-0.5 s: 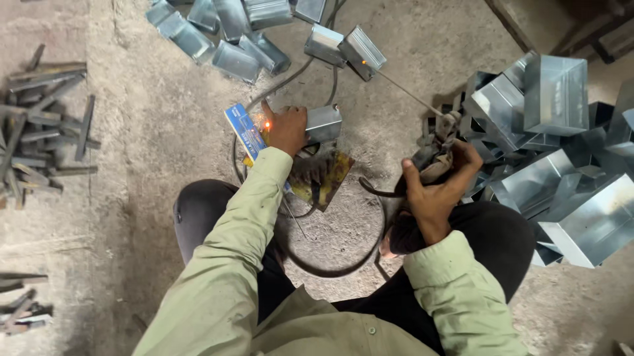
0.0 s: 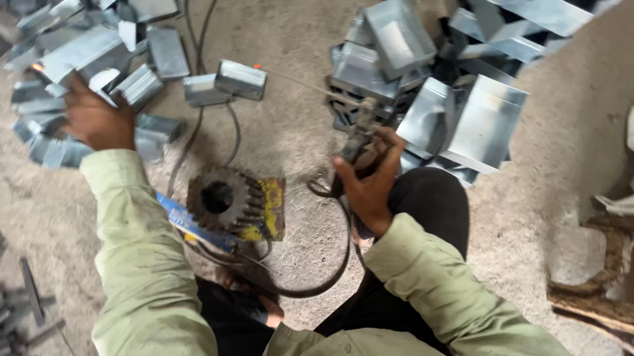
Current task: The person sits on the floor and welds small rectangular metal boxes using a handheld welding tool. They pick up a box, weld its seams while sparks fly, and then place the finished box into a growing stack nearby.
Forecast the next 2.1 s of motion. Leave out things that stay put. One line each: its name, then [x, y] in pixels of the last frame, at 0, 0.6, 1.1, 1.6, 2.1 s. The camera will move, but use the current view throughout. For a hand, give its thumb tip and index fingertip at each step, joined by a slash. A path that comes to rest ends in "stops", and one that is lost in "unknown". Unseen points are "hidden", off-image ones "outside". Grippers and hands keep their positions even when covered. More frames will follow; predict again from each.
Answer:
welding electrode holder with rod: [359, 141] [353, 198] [356, 187] [304, 188] [291, 189]
small rectangular metal box: hidden [456, 117] [330, 135] [225, 187] [216, 184]
left hand: [122, 101]/[88, 82] [474, 133]/[455, 127] [315, 145]/[303, 136] [216, 203]/[209, 188] [240, 209]/[231, 199]
right hand: [338, 158]/[374, 130] [327, 217]/[388, 189] [329, 208]/[375, 171] [290, 211]/[307, 169] [282, 206]/[291, 172]

